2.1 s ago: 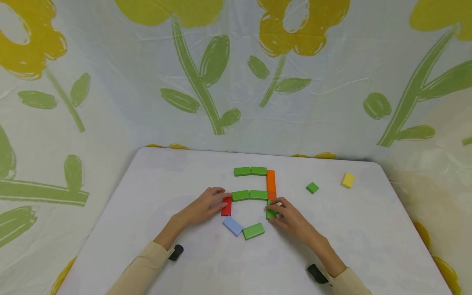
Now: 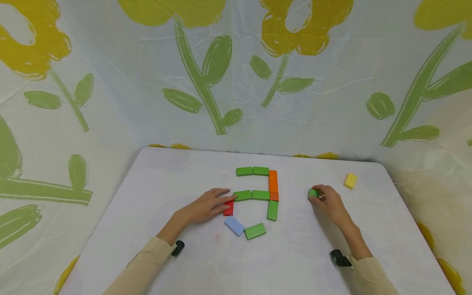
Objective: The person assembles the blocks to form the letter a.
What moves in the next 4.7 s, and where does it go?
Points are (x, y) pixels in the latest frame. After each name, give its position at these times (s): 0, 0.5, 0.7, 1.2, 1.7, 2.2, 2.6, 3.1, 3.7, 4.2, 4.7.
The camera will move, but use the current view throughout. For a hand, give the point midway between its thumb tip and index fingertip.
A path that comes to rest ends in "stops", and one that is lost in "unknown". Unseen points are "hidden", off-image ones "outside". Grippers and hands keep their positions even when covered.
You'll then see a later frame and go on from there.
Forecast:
small green square block: (313, 193) (308, 200) (306, 204) (295, 213) (282, 223) (274, 227) (272, 227) stops
right hand: (313, 195) (312, 201) (310, 204) (299, 213) (284, 223) (278, 227) (276, 228) (276, 227) (272, 219) stops

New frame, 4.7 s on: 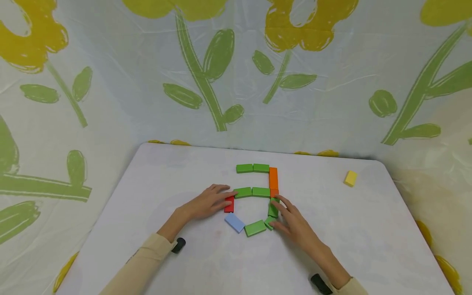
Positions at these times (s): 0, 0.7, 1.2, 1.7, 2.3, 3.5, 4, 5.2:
yellow block: (350, 178) (350, 178) (350, 178) (350, 178) (350, 178) (349, 178) (351, 177) (337, 191)
left hand: (233, 201) (255, 231) (255, 234) (253, 226) (242, 206) unknown
right hand: (272, 215) (275, 228) (275, 228) (278, 225) (296, 208) (347, 175) (354, 175) (338, 186)

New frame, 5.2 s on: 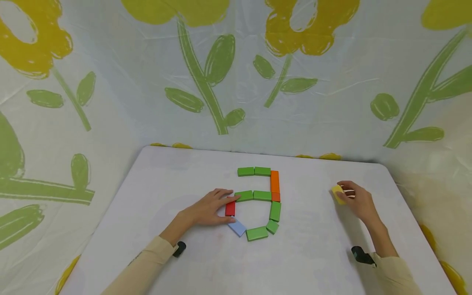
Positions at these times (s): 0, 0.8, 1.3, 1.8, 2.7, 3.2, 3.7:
yellow block: (339, 194) (320, 209) (308, 219) (295, 233) (288, 238) stops
right hand: (340, 189) (320, 204) (307, 214) (292, 228) (285, 234) stops

